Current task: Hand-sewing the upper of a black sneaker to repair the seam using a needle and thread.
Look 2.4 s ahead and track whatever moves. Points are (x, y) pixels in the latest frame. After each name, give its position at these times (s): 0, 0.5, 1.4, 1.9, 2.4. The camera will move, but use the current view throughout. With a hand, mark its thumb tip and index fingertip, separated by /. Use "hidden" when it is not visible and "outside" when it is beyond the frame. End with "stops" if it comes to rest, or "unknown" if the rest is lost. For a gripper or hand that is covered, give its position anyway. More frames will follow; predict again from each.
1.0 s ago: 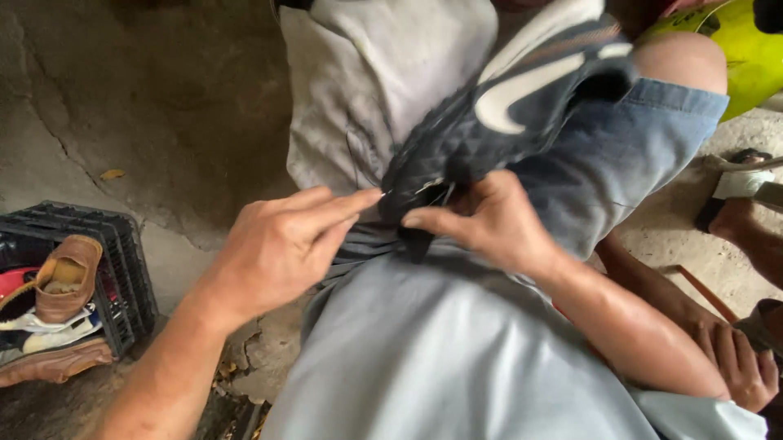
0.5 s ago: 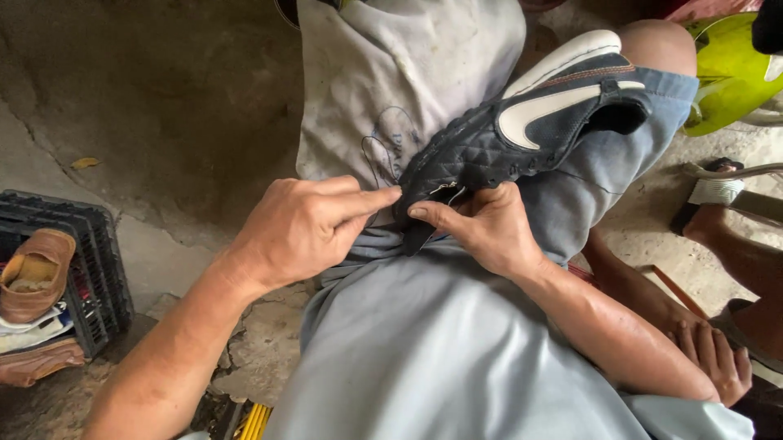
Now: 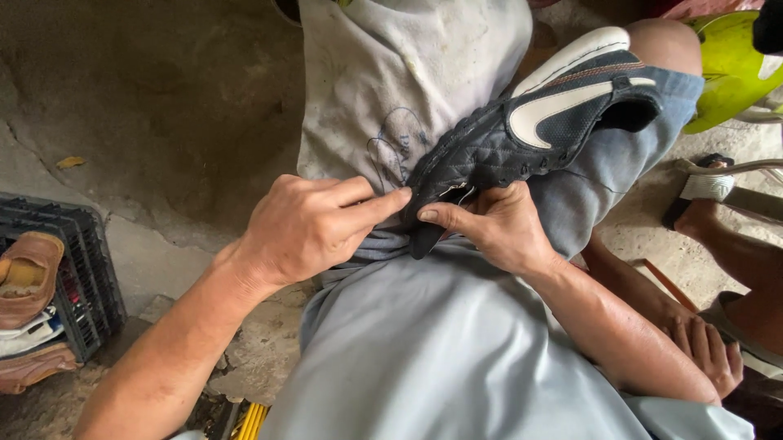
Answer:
black sneaker with white swoosh: (529, 132) (525, 149) (525, 145) (521, 147) (515, 149)
right hand: (423, 212)/(431, 211) (420, 216)/(424, 221) (424, 212)/(429, 208) (434, 217)/(436, 210) (727, 218)/(752, 207)

